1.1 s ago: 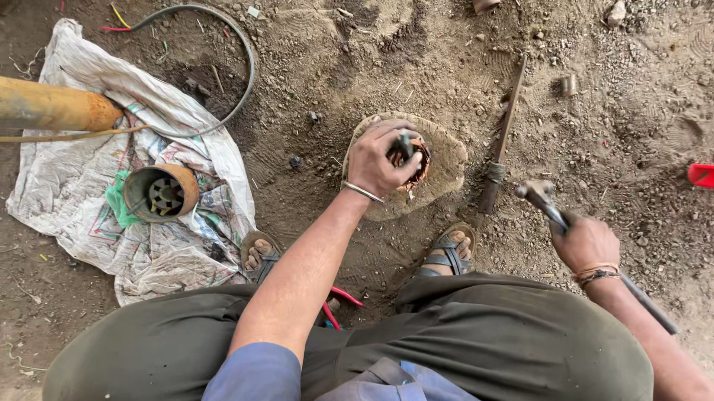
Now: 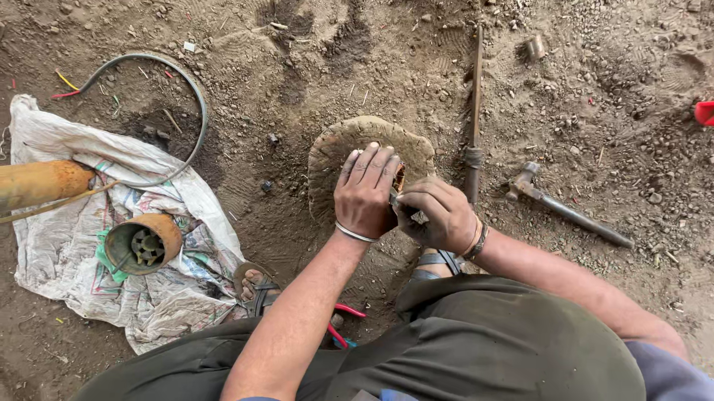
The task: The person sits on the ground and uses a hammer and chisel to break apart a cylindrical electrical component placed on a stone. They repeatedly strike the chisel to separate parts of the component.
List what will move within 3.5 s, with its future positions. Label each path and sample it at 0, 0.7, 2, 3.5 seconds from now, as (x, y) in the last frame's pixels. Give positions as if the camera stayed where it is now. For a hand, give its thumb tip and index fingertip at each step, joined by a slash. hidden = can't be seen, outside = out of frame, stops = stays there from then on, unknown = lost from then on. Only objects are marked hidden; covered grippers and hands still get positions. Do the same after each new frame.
short steel chisel: (406, 207) (406, 191) (407, 186) (396, 184)
cylindrical component with copper windings: (389, 185) (386, 196) (380, 193) (376, 196)
left hand: (403, 179)/(395, 153) (425, 198)/(395, 160) (422, 208)/(391, 165) (392, 186)/(392, 160)
right hand: (401, 204)/(405, 191) (414, 194)/(418, 181) (417, 189)/(424, 179) (395, 194)/(403, 181)

